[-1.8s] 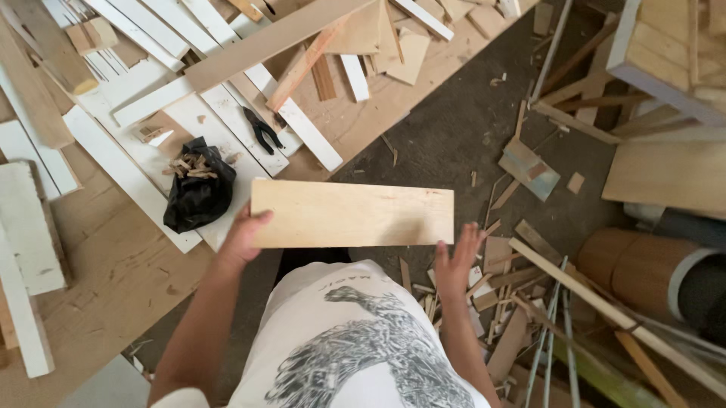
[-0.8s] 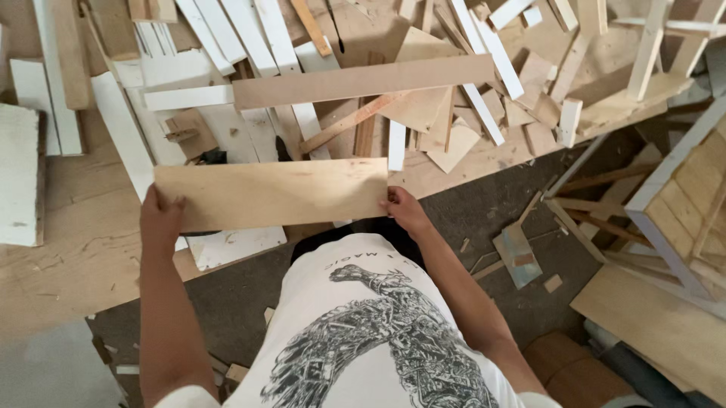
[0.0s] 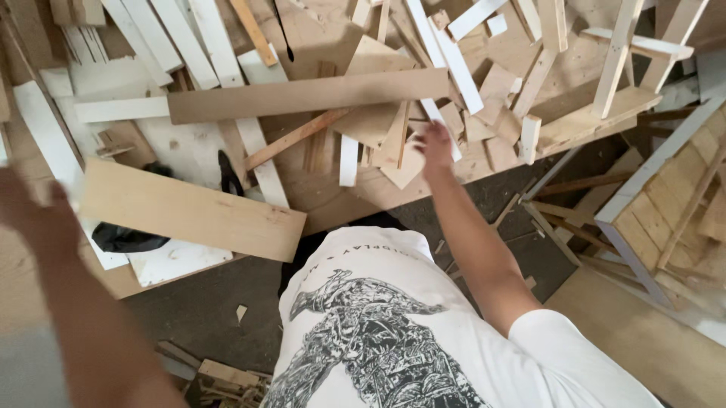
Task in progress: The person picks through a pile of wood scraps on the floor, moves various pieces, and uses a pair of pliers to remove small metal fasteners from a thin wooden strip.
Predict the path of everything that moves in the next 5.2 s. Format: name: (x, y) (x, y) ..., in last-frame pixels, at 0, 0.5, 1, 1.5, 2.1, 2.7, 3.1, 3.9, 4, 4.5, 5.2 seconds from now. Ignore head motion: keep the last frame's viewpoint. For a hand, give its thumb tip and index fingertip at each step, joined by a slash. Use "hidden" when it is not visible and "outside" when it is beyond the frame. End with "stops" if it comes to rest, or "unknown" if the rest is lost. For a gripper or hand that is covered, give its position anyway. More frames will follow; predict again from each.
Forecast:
long flat brown strip: (309, 95) (316, 85) (298, 158) (160, 214) (125, 248) (135, 234) (233, 180) (263, 141) stops
reddish wooden stick: (297, 136) (297, 136) (297, 136) (297, 136) (314, 129) (345, 138) (366, 110) (271, 161) (253, 172) (218, 214) (268, 204)
left hand: (48, 191)/(11, 175) (304, 201)/(291, 182) (255, 157)/(251, 147) (197, 206)/(172, 199) (144, 242)/(135, 238) (129, 235)/(129, 224) (198, 195)/(205, 178) (285, 183)/(278, 164) (275, 183)/(266, 169) (205, 214)/(196, 207) (221, 201)/(222, 198)
right hand: (429, 131)/(431, 121) (450, 70)/(450, 67) (435, 163)/(427, 151) (393, 166)/(386, 147) (341, 126)/(339, 112) (395, 166)/(398, 153) (411, 163)/(415, 152) (334, 194)/(332, 181) (323, 199)/(317, 185) (296, 101)/(297, 90) outside

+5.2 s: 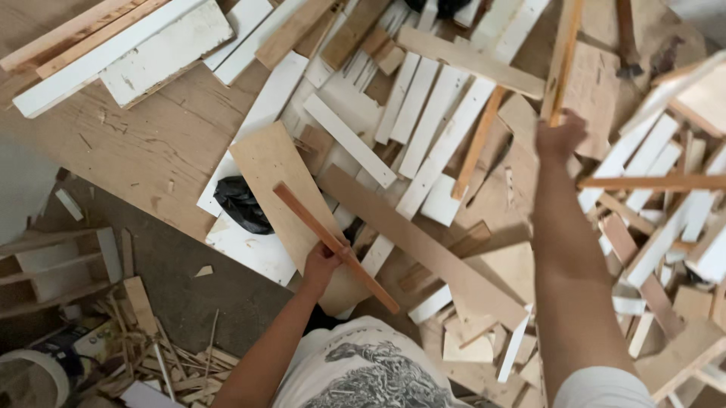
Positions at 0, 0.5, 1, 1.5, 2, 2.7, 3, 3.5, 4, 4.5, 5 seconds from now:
reddish wooden stick: (336, 247) (343, 252) (346, 260) (329, 292) (291, 322) (207, 311) (174, 308) (150, 283) (75, 195) (162, 126) (243, 191)
grooved golden wooden strip: (564, 57) (575, 10) (524, 138) (391, 259) (307, 291) (223, 287) (182, 286) (187, 244) (265, 118) (273, 119) (273, 119)
wooden stick with wavy grain: (66, 34) (66, 34) (66, 34) (66, 34) (66, 34) (66, 34) (66, 34) (66, 34) (66, 34) (66, 34) (93, 18)
left hand: (344, 250)/(343, 243) (349, 251)/(345, 241) (351, 257)/(348, 247) (330, 286)/(323, 261) (311, 313)/(299, 295) (228, 306)/(216, 284) (193, 301)/(180, 284) (157, 271)/(156, 263) (93, 199)/(91, 186) (159, 162)/(158, 144) (87, 55)/(76, 37)
right hand: (537, 115)/(563, 104) (543, 96)/(568, 93) (513, 191)/(511, 198) (428, 331)/(422, 307) (394, 342)/(392, 321) (310, 339)/(307, 312) (271, 330)/(272, 306) (267, 270)/(274, 264) (300, 183)/(312, 180) (193, 185)/(203, 166) (232, 216)/(249, 214)

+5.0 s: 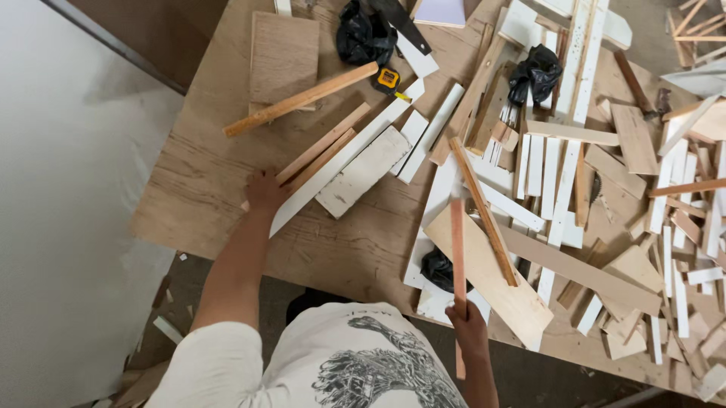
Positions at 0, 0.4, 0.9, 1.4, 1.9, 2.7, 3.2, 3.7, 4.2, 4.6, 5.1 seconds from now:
reddish wooden stick: (459, 283) (460, 281) (443, 239) (394, 251) (393, 247) (344, 249) (367, 254) (354, 245) (337, 232) (323, 246) (314, 237)
wooden stick with wavy grain: (309, 155) (327, 151) (390, 196) (388, 259) (400, 259) (365, 265) (380, 269) (374, 260) (371, 255) (369, 279) (359, 267)
left hand: (291, 185)/(277, 171) (294, 186)/(288, 179) (362, 240)/(366, 228) (372, 251)/(381, 240) (386, 265)/(400, 236) (393, 284)/(407, 262) (402, 286)/(413, 265) (409, 284)/(417, 263) (396, 272)/(395, 257) (402, 276)/(401, 258) (399, 269)/(394, 250)
right hand: (447, 308)/(454, 302) (444, 306)/(446, 301) (410, 260)/(414, 246) (387, 262)/(391, 244) (389, 255)/(390, 246) (377, 271)/(379, 260) (382, 269)/(383, 261) (386, 270)/(387, 253) (397, 273)/(401, 247) (453, 271)/(460, 243) (450, 267)/(454, 239)

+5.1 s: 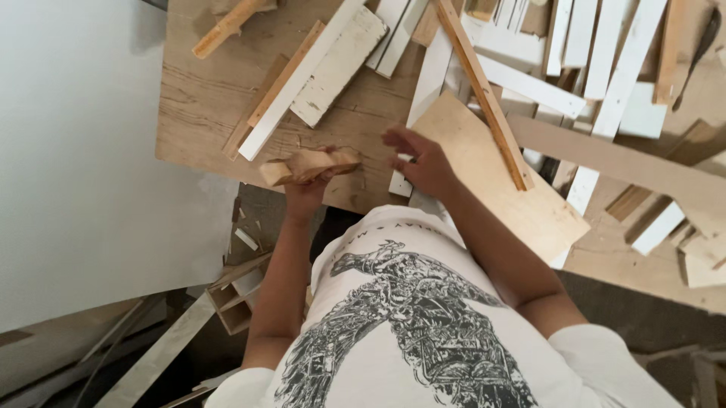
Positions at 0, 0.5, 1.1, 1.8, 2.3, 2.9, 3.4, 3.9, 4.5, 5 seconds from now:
reddish wooden stick: (318, 163) (351, 180) (320, 102) (378, 81) (354, 104) (350, 107) (333, 90) stops
wooden stick with wavy grain: (281, 171) (332, 188) (223, 137) (212, 77) (223, 0) outside (219, 104) (259, 122) (253, 133) (233, 113)
orange-tan wooden stick: (230, 25) (230, 25) (230, 25) (230, 25) (230, 25) outside (284, 35) (428, 95) (357, 122) (348, 136)
left hand: (332, 171)/(324, 151) (352, 185)/(341, 159) (255, 141)/(245, 122) (231, 83)/(230, 69) (229, 35)/(222, 29) (236, 28)/(227, 14) (236, 118)/(237, 113) (283, 134)/(277, 123) (286, 131)/(277, 130) (252, 122)/(245, 121)
right hand: (389, 162)/(389, 127) (345, 191)/(327, 161) (313, 90)/(312, 72) (355, 88)/(370, 65) (344, 140)/(358, 110) (363, 178)/(383, 169) (332, 130)/(349, 117) (382, 138)/(389, 124) (339, 158)/(346, 140) (332, 162)/(340, 144)

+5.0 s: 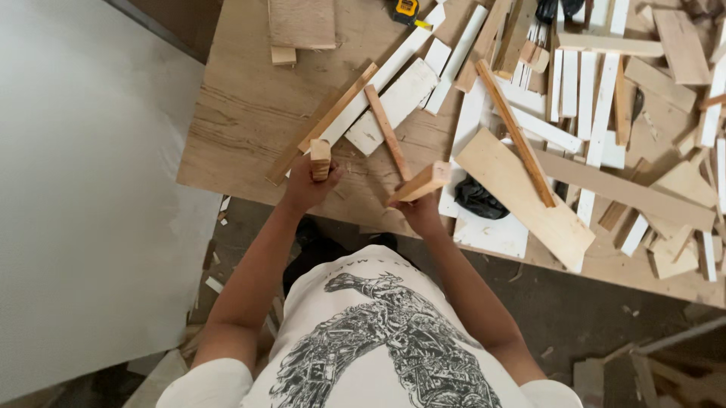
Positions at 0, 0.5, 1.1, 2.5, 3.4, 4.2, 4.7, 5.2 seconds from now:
reddish wooden stick: (391, 138) (391, 138) (391, 138) (433, 147) (442, 155) stops
wooden stick with wavy grain: (320, 160) (322, 130) (317, 133) (301, 219) (418, 205) (406, 203) (410, 202) (404, 188)
orange-tan wooden stick: (421, 184) (426, 181) (384, 181) (355, 206) (371, 216) (345, 206) (358, 189) (367, 179)
left hand: (338, 170)/(331, 169) (327, 167)/(321, 146) (313, 198)/(318, 173) (317, 251)/(299, 232) (362, 252)/(350, 235) (347, 228)/(338, 218) (341, 227)/(333, 218) (345, 226)/(343, 209)
right hand: (391, 205)/(399, 188) (390, 194)/(404, 177) (330, 203)/(341, 197) (450, 205)/(456, 200) (400, 219)/(399, 210) (400, 218)/(415, 198) (411, 210)/(426, 186) (389, 229)/(399, 206)

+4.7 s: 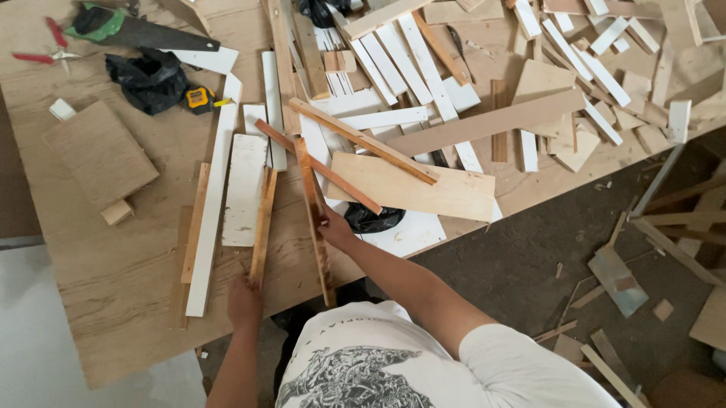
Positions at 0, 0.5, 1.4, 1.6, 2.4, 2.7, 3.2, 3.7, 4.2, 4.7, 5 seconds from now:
wooden stick with wavy grain: (315, 221) (299, 213) (319, 215) (318, 217) (273, 233) (239, 242) (216, 229) (209, 238) (198, 230) (193, 228) (174, 228)
orange-tan wooden stick: (262, 236) (274, 222) (274, 218) (278, 216) (218, 225) (205, 223) stops
left hand: (258, 281)/(247, 276) (267, 276)/(257, 261) (253, 276)/(243, 266) (256, 272)/(244, 260) (166, 264)/(160, 251) (153, 262)/(146, 251) (174, 289)/(174, 269) (158, 292)/(157, 268) (144, 300)/(145, 274) (146, 304)/(140, 281) (135, 304)/(128, 281)
right hand: (319, 228)/(322, 199) (305, 256)/(304, 231) (327, 254)/(326, 223) (327, 255)/(322, 224) (259, 269)/(273, 246) (227, 275)/(237, 262) (242, 293)/(245, 269) (238, 276)/(245, 249) (203, 270)/(213, 242) (204, 254)/(217, 228) (198, 264)/(212, 235)

